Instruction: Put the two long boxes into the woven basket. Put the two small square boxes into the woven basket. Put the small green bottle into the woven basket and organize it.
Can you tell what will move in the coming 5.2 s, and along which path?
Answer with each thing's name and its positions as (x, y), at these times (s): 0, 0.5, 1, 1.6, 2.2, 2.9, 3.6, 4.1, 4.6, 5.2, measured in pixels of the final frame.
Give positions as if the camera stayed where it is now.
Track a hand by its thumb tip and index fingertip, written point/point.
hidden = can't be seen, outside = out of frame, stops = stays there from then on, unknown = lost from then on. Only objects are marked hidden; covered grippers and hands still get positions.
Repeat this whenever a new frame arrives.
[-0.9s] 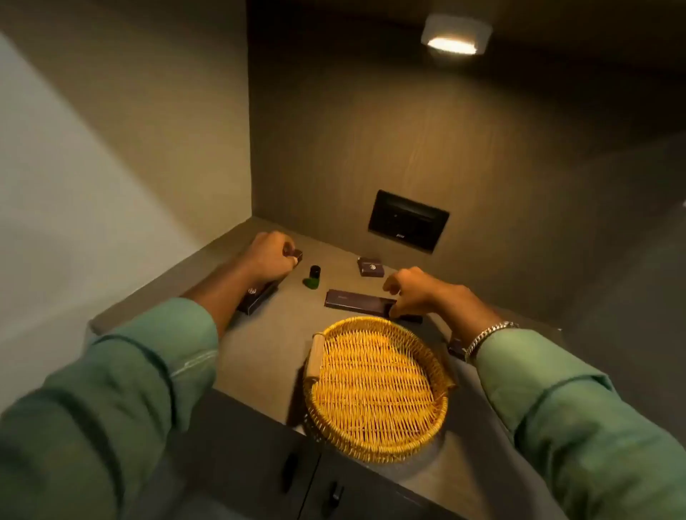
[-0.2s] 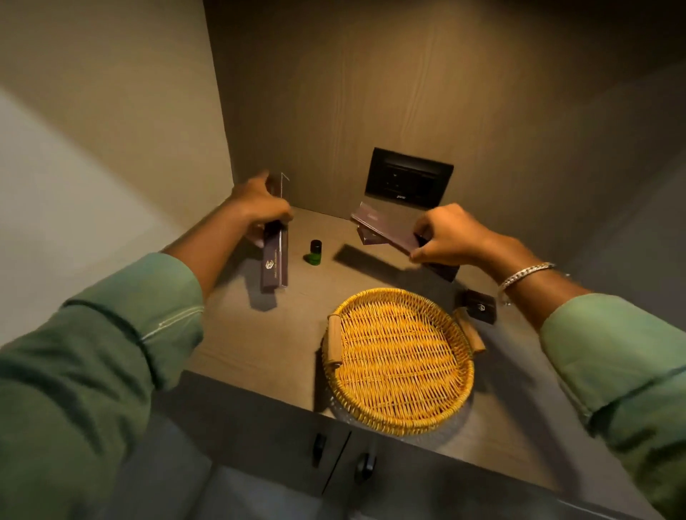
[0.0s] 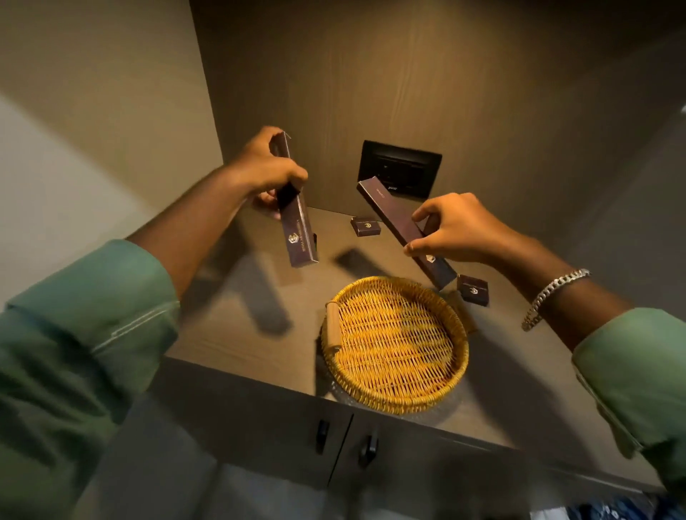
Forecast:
long dark purple box: (293, 202) (367, 311) (351, 319) stops
long dark purple box: (405, 232) (423, 303) (418, 315) (422, 314) (422, 314) (422, 314) (422, 314) (422, 314) (422, 324) (435, 321)
small square purple box: (366, 226) (366, 226) (366, 226) (375, 223) (389, 211) (390, 310) (387, 342) (387, 343) (390, 328) (390, 328)
small square purple box: (473, 289) (473, 289) (473, 289) (482, 284) (484, 285) (428, 360) (423, 380) (419, 382) (422, 372) (422, 372)
left hand: (302, 185)/(290, 140) (383, 293)/(360, 241) (364, 305)/(341, 258) (392, 217)/(387, 193) (385, 223)/(394, 201) (381, 319)/(401, 307) (386, 339)/(395, 337) (387, 337)/(401, 343) (357, 349)/(364, 324) (343, 355)/(344, 323)
right hand: (404, 248)/(411, 217) (410, 314)/(426, 293) (403, 329)/(419, 303) (478, 307)/(472, 285) (476, 300)/(477, 279) (433, 370)/(422, 351) (431, 382)/(420, 380) (422, 404)/(407, 382) (394, 289)/(379, 268) (309, 244)/(300, 243)

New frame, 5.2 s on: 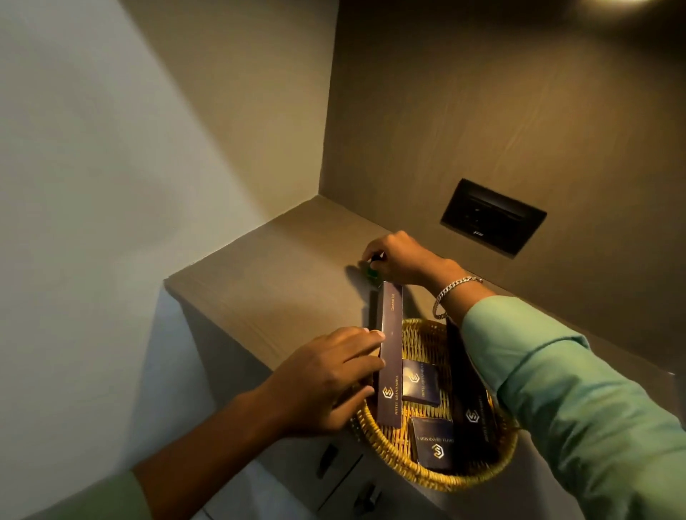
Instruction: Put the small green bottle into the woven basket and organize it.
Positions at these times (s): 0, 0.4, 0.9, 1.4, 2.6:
long dark purple box: (390, 352) (391, 354) (391, 352) (398, 345) (393, 318)
small green bottle: (374, 266) (431, 285) (446, 356) (467, 372) (467, 372)
round woven basket: (432, 403) (432, 403) (432, 403) (432, 403) (422, 370)
left hand: (371, 391)/(383, 358) (371, 388)/(384, 359) (373, 391)/(382, 370) (426, 405)/(423, 383) (379, 313)/(383, 309)
right hand: (374, 266)/(366, 262) (428, 282)/(417, 271) (431, 352)/(415, 334) (441, 349)/(422, 304) (504, 372)/(500, 372)

